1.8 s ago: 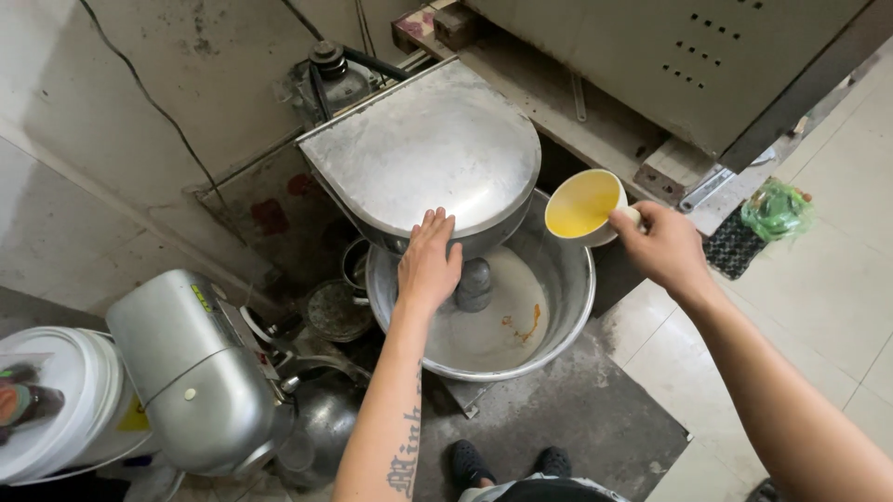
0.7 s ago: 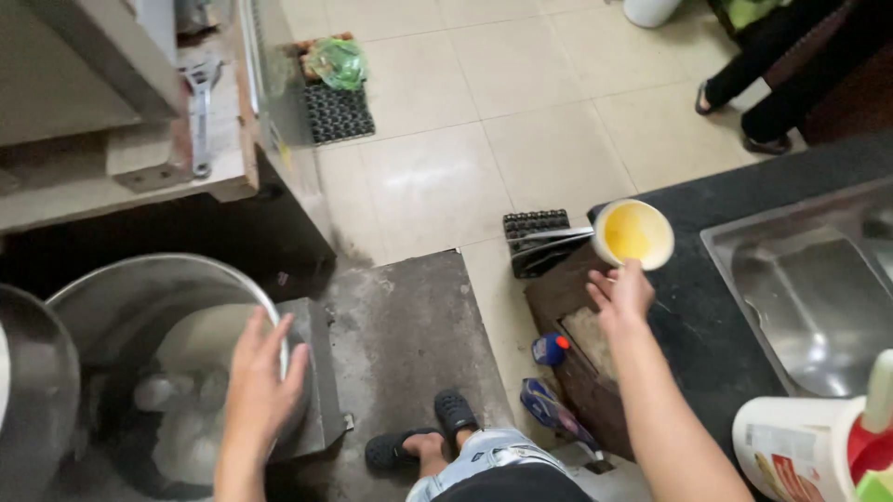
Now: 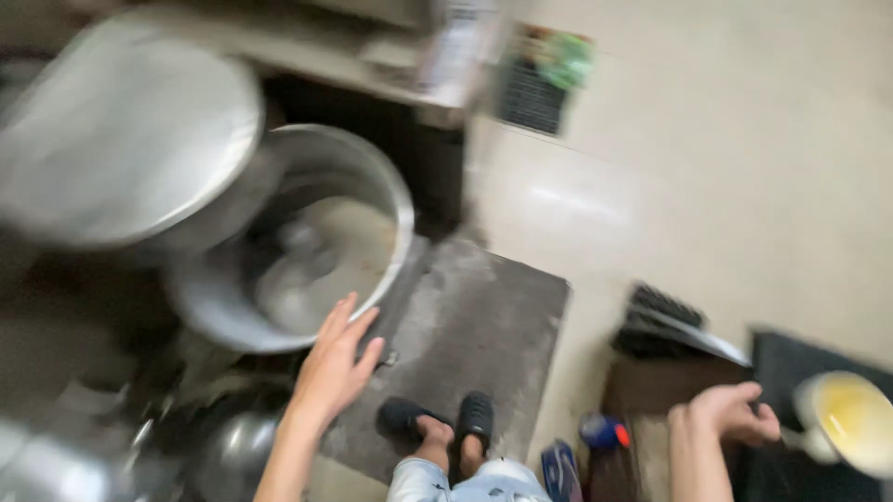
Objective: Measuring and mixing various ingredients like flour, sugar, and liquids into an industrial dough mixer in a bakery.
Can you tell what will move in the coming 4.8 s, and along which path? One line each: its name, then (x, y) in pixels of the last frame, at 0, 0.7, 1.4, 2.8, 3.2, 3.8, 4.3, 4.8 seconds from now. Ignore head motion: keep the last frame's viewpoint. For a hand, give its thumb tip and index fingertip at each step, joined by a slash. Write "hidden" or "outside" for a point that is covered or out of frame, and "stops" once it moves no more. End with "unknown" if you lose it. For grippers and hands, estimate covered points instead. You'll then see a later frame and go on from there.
left hand: (373, 349)/(369, 314) outside outside outside outside outside outside outside
right hand: (760, 386)/(759, 407) (162, 394)/(153, 376) outside outside outside (15, 414)/(45, 388) (82, 394)/(108, 368) outside

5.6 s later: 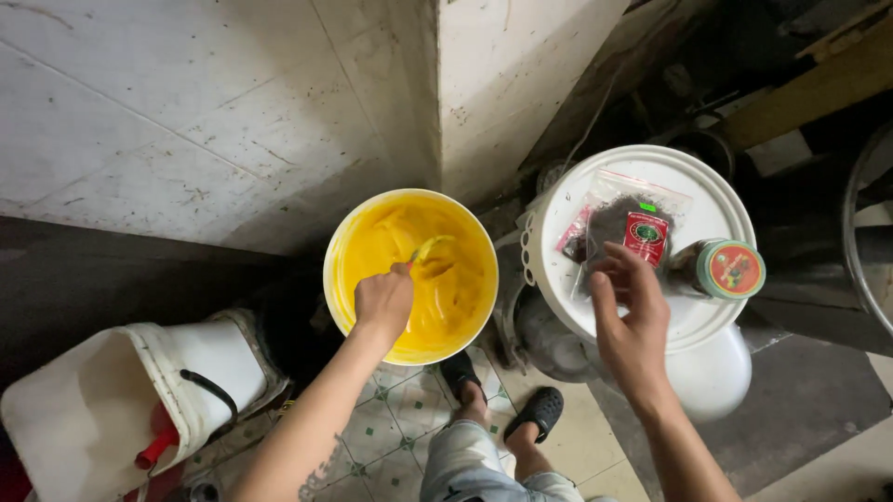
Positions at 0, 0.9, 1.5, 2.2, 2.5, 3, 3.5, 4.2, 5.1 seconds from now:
red-handled spoon: (420, 255) (444, 295) (562, 355) outside outside outside outside outside (433, 277)
left hand: (393, 283)/(397, 280) (425, 310)/(425, 322) (525, 398)/(544, 388) outside outside outside/(890, 283) outside outside (424, 293)/(422, 299)
right hand: (595, 275)/(603, 243) (622, 319)/(615, 297) outside outside outside outside outside outside (778, 284)/(755, 275)

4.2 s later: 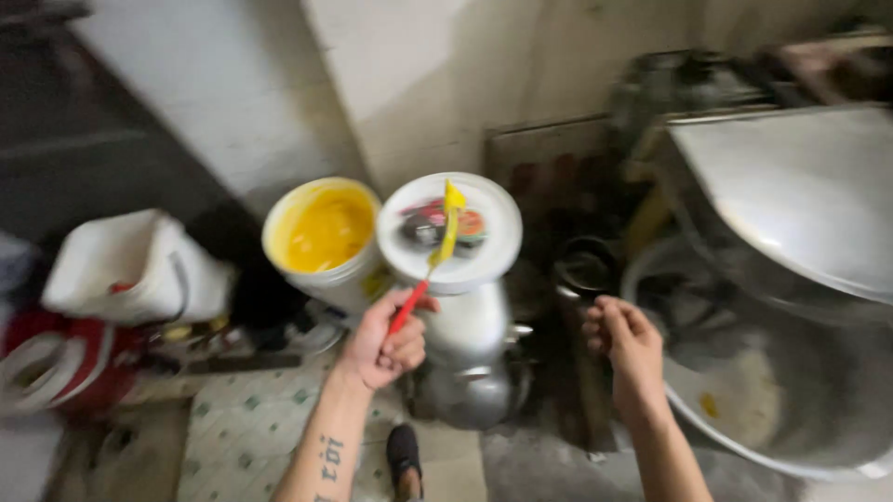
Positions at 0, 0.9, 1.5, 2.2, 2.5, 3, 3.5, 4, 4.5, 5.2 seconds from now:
red-handled spoon: (435, 262) (343, 249) (342, 260) (338, 181) (529, 221) (788, 374) (746, 374) (771, 382) (650, 306) (327, 222)
left hand: (406, 291)/(431, 309) (332, 257)/(330, 263) (333, 263)/(326, 273) (318, 197)/(325, 211) (495, 233)/(498, 246) (749, 373)/(741, 365) (706, 376)/(701, 371) (740, 374)/(736, 391) (609, 303)/(608, 324) (310, 232)/(309, 238)
right hand: (613, 308)/(600, 302) (464, 218)/(462, 219) (461, 217)/(459, 219) (602, 246)/(601, 240) (752, 367)/(742, 359) outside outside outside (748, 381)/(730, 375) (532, 242)/(528, 242)

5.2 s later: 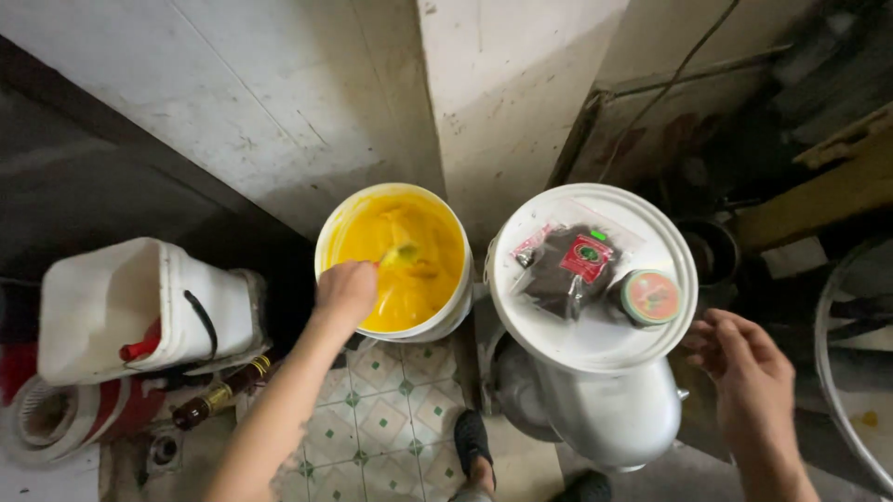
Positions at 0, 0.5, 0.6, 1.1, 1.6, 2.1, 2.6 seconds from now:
round white bucket lid with packet and small jar: (593, 278) (593, 278) (593, 278) (593, 281) (464, 249) (390, 254) (383, 253)
red-handled spoon: (389, 258) (420, 278) (421, 272) (408, 278) hidden hidden hidden
left hand: (370, 277)/(368, 281) (411, 291)/(402, 288) (419, 277)/(407, 268) (506, 281)/(495, 275) (375, 276)/(372, 262) (325, 292)/(317, 280) (311, 280)/(288, 265)
right hand: (732, 323)/(715, 314) (757, 365)/(749, 354) (747, 354)/(747, 342) (681, 315)/(692, 304) (558, 261)/(575, 244) (467, 251)/(473, 234) (489, 238)/(496, 222)

